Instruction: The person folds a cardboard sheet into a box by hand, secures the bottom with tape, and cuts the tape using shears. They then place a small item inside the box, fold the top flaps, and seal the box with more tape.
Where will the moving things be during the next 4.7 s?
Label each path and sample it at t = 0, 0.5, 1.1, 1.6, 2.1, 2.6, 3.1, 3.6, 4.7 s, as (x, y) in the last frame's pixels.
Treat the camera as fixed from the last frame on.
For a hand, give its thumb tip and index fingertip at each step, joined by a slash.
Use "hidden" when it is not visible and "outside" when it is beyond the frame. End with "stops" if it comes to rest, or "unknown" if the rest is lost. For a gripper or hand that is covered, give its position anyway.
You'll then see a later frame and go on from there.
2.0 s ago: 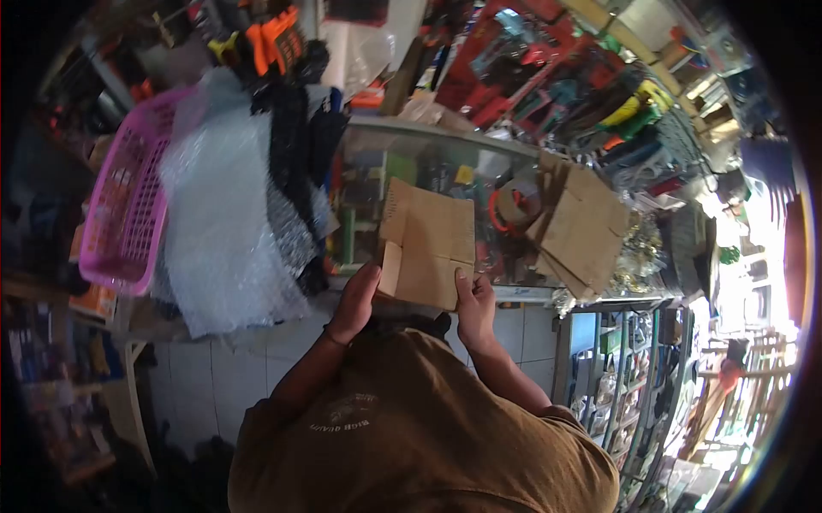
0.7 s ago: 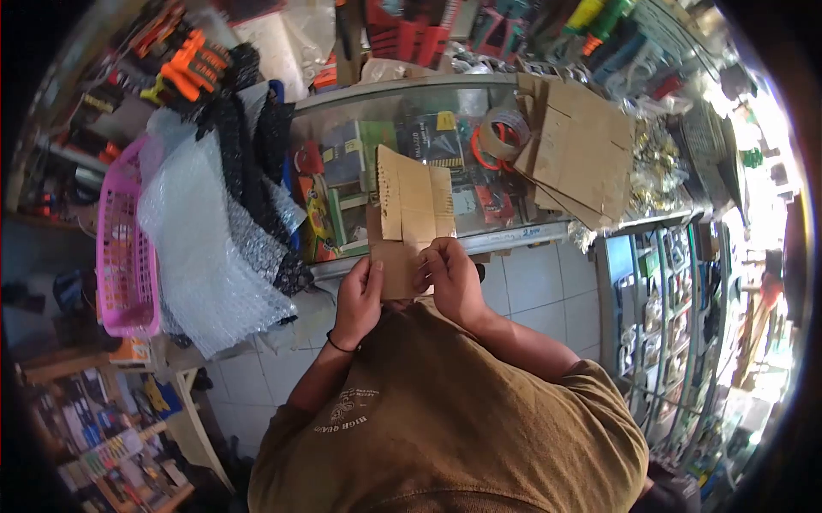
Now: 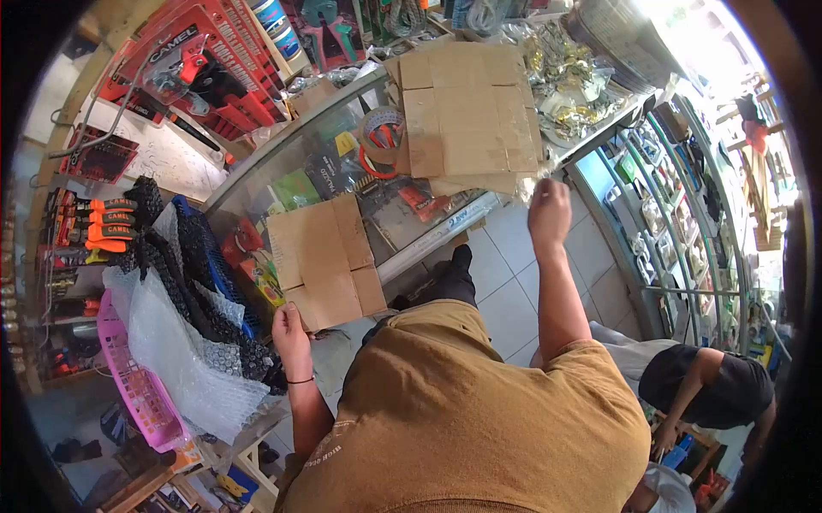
small brown cardboard box: (325, 262) (326, 265) (328, 264) (308, 253) (337, 256) (354, 315) (348, 325) (331, 291) (365, 281)
left hand: (288, 304)/(299, 309) (298, 310)/(293, 307) (314, 314)/(299, 301) (294, 313)/(292, 294) (355, 292)/(340, 272) (332, 329)/(303, 332) (331, 313)/(308, 318) (286, 294)/(288, 286) (305, 293)/(306, 279)
right hand: (541, 187)/(542, 183) (502, 215)/(508, 195) (358, 241)/(374, 241) (346, 238)/(340, 240) (374, 228)/(367, 247) (356, 242)/(345, 219) (365, 290)/(347, 294) (399, 308)/(391, 304) (523, 183)/(542, 181)

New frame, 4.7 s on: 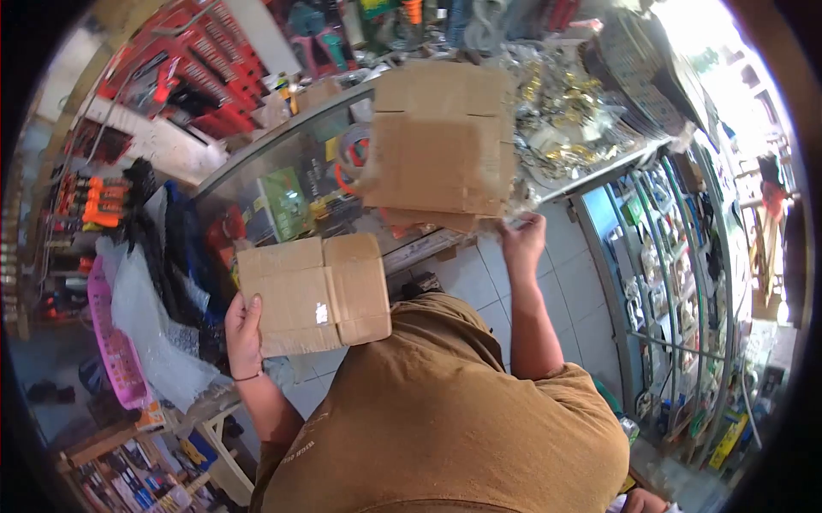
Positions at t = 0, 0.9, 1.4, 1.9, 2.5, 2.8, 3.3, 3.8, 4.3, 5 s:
small brown cardboard box: (315, 294) (307, 288) (305, 293) (313, 290) (322, 275) (321, 276) (329, 275) (334, 279) (320, 298) (309, 327)
left hand: (257, 296)/(262, 283) (266, 302)/(243, 292) (315, 279)/(306, 277) (321, 280)/(315, 278) (343, 271)/(337, 262) (349, 267)/(345, 265) (342, 266)/(325, 247) (333, 252)/(316, 230) (309, 271)/(300, 270) (299, 306)/(290, 298)
right hand: (500, 217)/(522, 218) (344, 278)/(350, 272) (342, 278)/(344, 269) (353, 267)/(358, 222) (389, 259)/(394, 257) (435, 259)/(437, 259) (453, 256)/(454, 256) (493, 223)/(504, 241) (373, 326)/(378, 319) (329, 362)/(335, 355)

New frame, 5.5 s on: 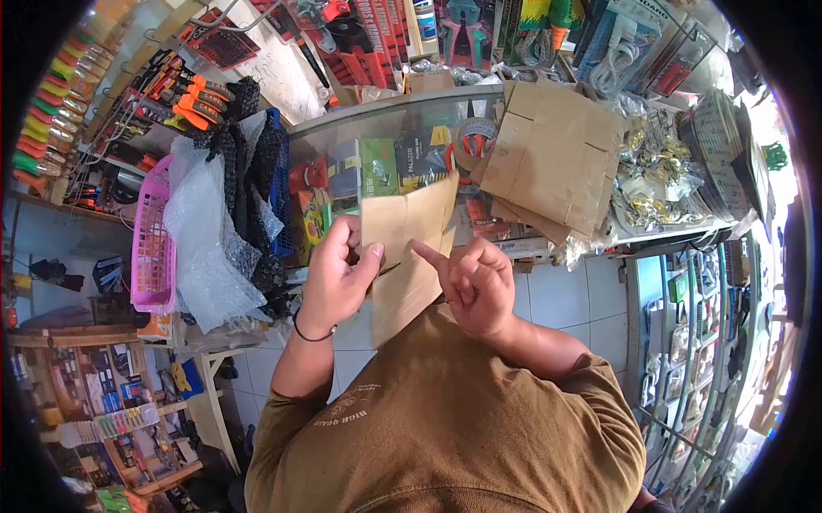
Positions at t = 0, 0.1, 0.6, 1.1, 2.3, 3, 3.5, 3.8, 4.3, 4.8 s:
small brown cardboard box: (406, 254) (407, 235) (412, 221) (430, 221) (448, 226) (444, 230) stops
left hand: (380, 247)/(374, 231) (381, 250)/(373, 231) (383, 279)/(369, 250) (399, 287)/(387, 259) (417, 297)/(400, 267) (414, 293)/(397, 272) (413, 300)/(393, 280) (417, 303)/(401, 282) (413, 296)/(398, 278) (416, 300)/(404, 272)
right hand: (471, 257)/(471, 281) (479, 246)/(474, 271) (488, 235)/(477, 265) (504, 236)/(483, 262) (433, 274)/(441, 265) (462, 300)/(466, 300) (465, 324)/(465, 317) (464, 324)/(464, 315) (437, 279)/(447, 266) (441, 279)/(445, 267)

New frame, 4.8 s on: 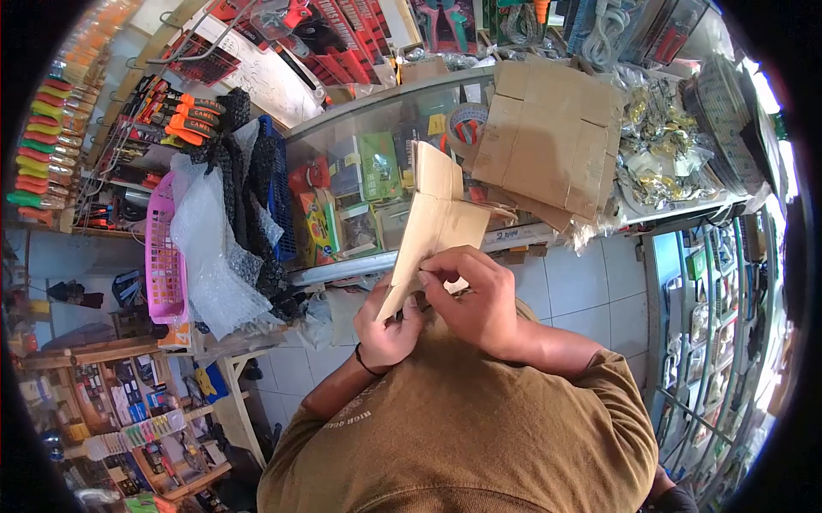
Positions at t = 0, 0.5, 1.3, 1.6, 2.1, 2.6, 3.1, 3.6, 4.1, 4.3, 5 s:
small brown cardboard box: (434, 228) (433, 227) (433, 250) (414, 248) (412, 238) (391, 234) (380, 232) (378, 249) (382, 260) (382, 259) (382, 270)
left hand: (411, 298)/(396, 271) (417, 300)/(405, 281) (400, 285)/(383, 261) (368, 272)/(356, 250) (364, 255)/(353, 235) (329, 255)/(318, 228) (318, 262)/(319, 238) (340, 247)/(323, 227) (351, 256)/(339, 243) (350, 256)/(342, 250) (343, 264)/(337, 262)
right hand: (431, 278)/(433, 265) (421, 283)/(426, 270) (435, 287)/(437, 281) (592, 244)/(587, 247) (590, 227)/(590, 243) (534, 263)/(532, 261) (411, 240)/(408, 228) (413, 234)/(403, 235) (411, 262)/(411, 256) (398, 273)/(407, 266) (419, 251)/(408, 248)

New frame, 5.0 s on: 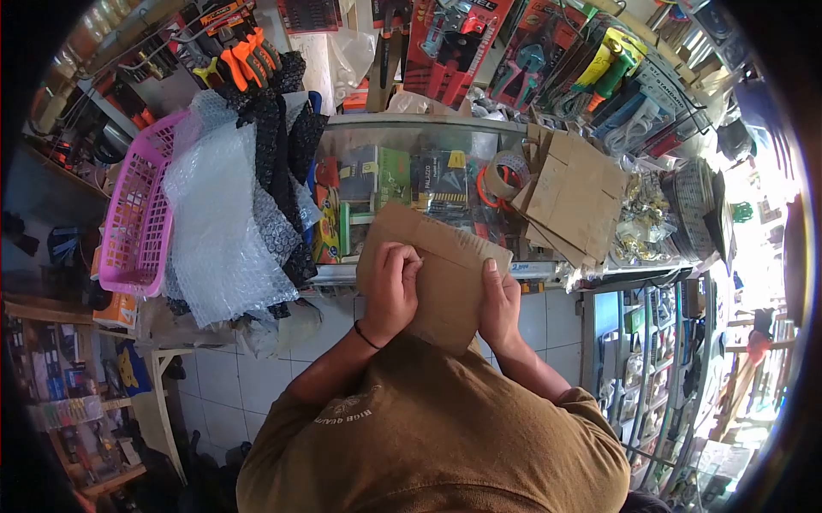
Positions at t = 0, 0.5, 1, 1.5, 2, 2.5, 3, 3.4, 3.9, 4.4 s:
small brown cardboard box: (433, 276) (429, 264) (430, 239) (430, 239) (433, 233) (416, 226) (419, 239) (426, 245) (408, 252) (401, 233)
left hand: (415, 261)/(414, 258) (384, 260)/(390, 259) (415, 261)/(409, 258) (475, 283)/(477, 264) (452, 276)/(466, 259) (354, 216)/(366, 196) (353, 243)/(366, 228) (378, 272)/(370, 259) (388, 260)/(375, 235) (401, 247)/(394, 239)
right hand: (491, 262)/(470, 259) (484, 246)/(467, 247) (437, 276)/(441, 261) (561, 282)/(553, 287) (570, 275)/(558, 291) (506, 238)/(496, 228) (483, 251)/(480, 248) (481, 259)/(479, 256) (456, 294)/(456, 280) (438, 282)/(443, 270)

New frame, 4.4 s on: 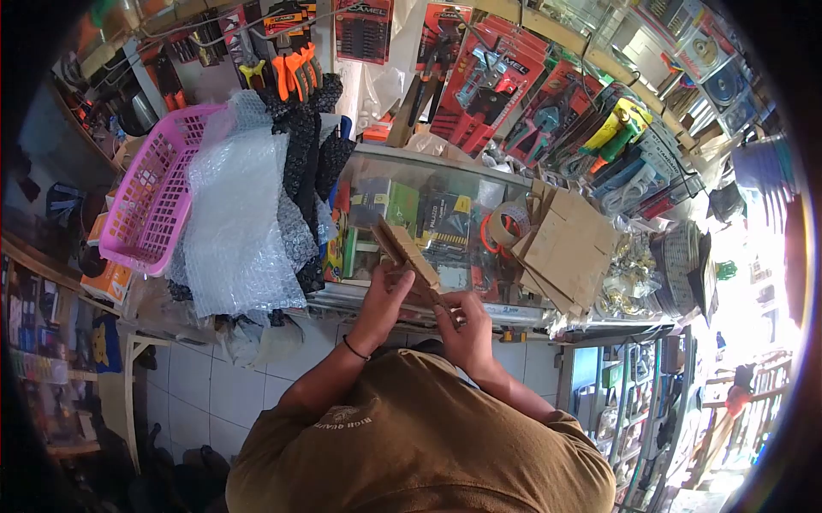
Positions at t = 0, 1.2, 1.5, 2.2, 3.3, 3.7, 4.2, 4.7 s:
small brown cardboard box: (408, 263) (435, 262) (421, 267) (414, 267) (405, 265) (411, 263) (418, 271) (423, 269)
left hand: (410, 274)/(402, 267) (415, 277)/(415, 271) (386, 259)/(383, 251) (386, 248)/(370, 243) (393, 221)/(388, 214) (399, 219)/(395, 212) (405, 244)/(409, 231) (400, 250)/(410, 236)
right hand: (439, 311)/(445, 300) (473, 289)/(481, 282) (468, 296)/(467, 303) (437, 294)/(453, 271) (437, 309)/(440, 278) (448, 297)/(454, 268) (449, 296)/(453, 270) (437, 290)/(450, 279)

